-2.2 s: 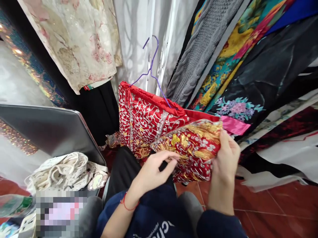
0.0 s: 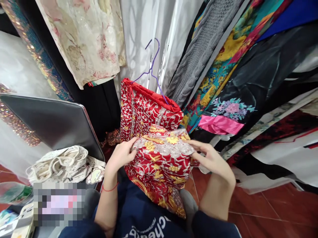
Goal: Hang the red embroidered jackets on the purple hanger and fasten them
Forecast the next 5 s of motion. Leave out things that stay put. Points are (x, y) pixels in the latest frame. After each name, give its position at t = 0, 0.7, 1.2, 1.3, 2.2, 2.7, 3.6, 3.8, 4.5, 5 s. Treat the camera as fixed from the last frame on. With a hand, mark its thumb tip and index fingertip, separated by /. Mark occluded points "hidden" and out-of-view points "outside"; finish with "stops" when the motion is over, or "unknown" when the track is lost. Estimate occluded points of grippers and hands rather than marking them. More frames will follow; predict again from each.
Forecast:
red jacket with gold embroidery: (161, 164) (190, 174) (173, 134) (169, 127) (50, 120) (59, 119) (56, 122) stops
red skirt with silver embroidery: (147, 112) (147, 112) (147, 112) (147, 112) (147, 112) (147, 112) (142, 95) (146, 97) (148, 103) (146, 99)
left hand: (134, 150)/(139, 141) (174, 153)/(181, 157) (160, 157)/(160, 123) (158, 147)/(157, 122) (6, 102)/(14, 98) (24, 125)/(33, 126) (130, 92)/(126, 98) (131, 93)/(127, 99) (131, 103)/(130, 98) (124, 106)/(130, 98)

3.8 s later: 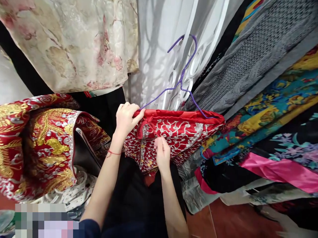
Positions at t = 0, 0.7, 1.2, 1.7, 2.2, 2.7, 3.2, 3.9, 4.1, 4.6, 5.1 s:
red skirt with silver embroidery: (171, 136) (170, 136) (171, 135) (167, 136) (170, 137) (170, 137) (169, 136) (170, 138) (168, 137) (168, 137) (171, 146)
left hand: (143, 110)/(138, 117) (142, 124)/(142, 116) (133, 128)/(141, 117) (143, 126)/(142, 119) (145, 117)/(141, 123) (144, 114)/(139, 124) (141, 110)/(137, 122) (141, 118)/(137, 107) (131, 114)/(128, 104) (116, 107)/(113, 109) (122, 116)/(120, 115)
right hand: (160, 140)/(156, 149) (173, 147)/(173, 148) (163, 140)/(164, 154) (169, 149)/(172, 159) (143, 128)/(144, 132) (145, 126)/(145, 130) (142, 142)/(141, 148) (173, 144)/(173, 147) (199, 126)/(207, 116) (214, 124)/(215, 123) (220, 130)/(221, 129)

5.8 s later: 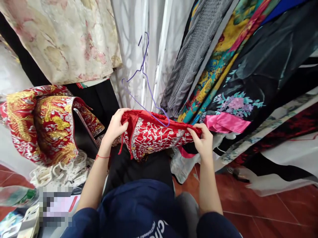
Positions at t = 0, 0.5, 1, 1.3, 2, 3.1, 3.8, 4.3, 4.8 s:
red skirt with silver embroidery: (155, 134) (151, 143) (130, 139) (119, 145) (103, 120) (49, 127) (26, 126) (64, 142) (133, 144)
left hand: (127, 121)/(131, 112) (147, 138)/(137, 135) (127, 114)/(135, 110) (115, 118)/(123, 120) (52, 92)/(68, 92) outside/(1, 160) unknown
right hand: (188, 128)/(191, 129) (182, 132)/(186, 133) (144, 152)/(144, 153) (125, 175)/(119, 167) (116, 107)/(120, 108) (30, 136)/(13, 126) (14, 118)/(3, 109) (89, 132)/(88, 131) (148, 135)/(151, 135)

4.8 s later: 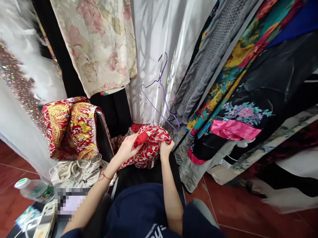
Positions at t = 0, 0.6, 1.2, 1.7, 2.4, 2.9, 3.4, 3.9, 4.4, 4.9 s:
red skirt with silver embroidery: (148, 145) (161, 144) (151, 138) (153, 134) (156, 129) (152, 127) (158, 130) (162, 123) (163, 125) (168, 119)
left hand: (143, 145)/(142, 135) (149, 129)/(155, 127) (154, 123)/(152, 125) (156, 112)/(150, 118) (146, 104)/(142, 109) (142, 103)/(135, 105) (156, 102)/(154, 105) (146, 108)/(144, 110) (149, 110)/(147, 112) (145, 111)/(144, 113)
right hand: (162, 138)/(165, 138) (186, 142)/(187, 143) (160, 131)/(164, 127) (166, 136)/(166, 134) (177, 126)/(175, 131) (176, 142)/(177, 140) (182, 121)/(183, 131) (192, 114)/(192, 119) (191, 108)/(192, 115) (202, 97)/(203, 107)

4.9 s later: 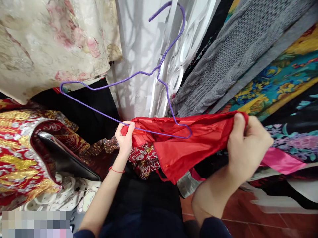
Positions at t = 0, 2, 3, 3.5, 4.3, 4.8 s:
red skirt with silver embroidery: (171, 145) (141, 138) (151, 140) (145, 140) (146, 139) (151, 137)
purple wire hanger: (155, 76) (161, 77) (167, 72) stops
left hand: (134, 124)/(132, 125) (76, 84)/(72, 90) (101, 91)/(94, 101) (100, 91)/(92, 101) (99, 106)/(104, 112) (132, 135)/(128, 137)
right hand: (238, 115)/(237, 133) (178, 107)/(173, 97) (139, 125)/(135, 126) (108, 111)/(113, 97) (114, 94)/(111, 93) (114, 98)/(116, 97)

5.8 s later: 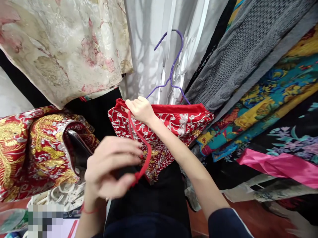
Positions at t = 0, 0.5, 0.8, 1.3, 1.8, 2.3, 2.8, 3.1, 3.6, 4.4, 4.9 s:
left hand: (131, 159)/(125, 154) (134, 133)/(132, 133) (137, 134)/(135, 136) (134, 133)/(133, 134) (134, 131)/(132, 135) (131, 132)/(129, 136) (130, 131)/(130, 135) (132, 127)/(132, 130) (126, 130)/(128, 135) (126, 146)/(127, 152) (124, 147)/(126, 153)
right hand: (123, 106)/(126, 105) (121, 111)/(127, 108) (120, 111)/(128, 108) (119, 110)/(128, 106) (120, 110)/(129, 108) (120, 110)/(129, 106) (120, 109)/(128, 107) (121, 108)/(129, 107) (134, 130)/(133, 125) (126, 139)/(126, 140) (127, 121)/(128, 127)

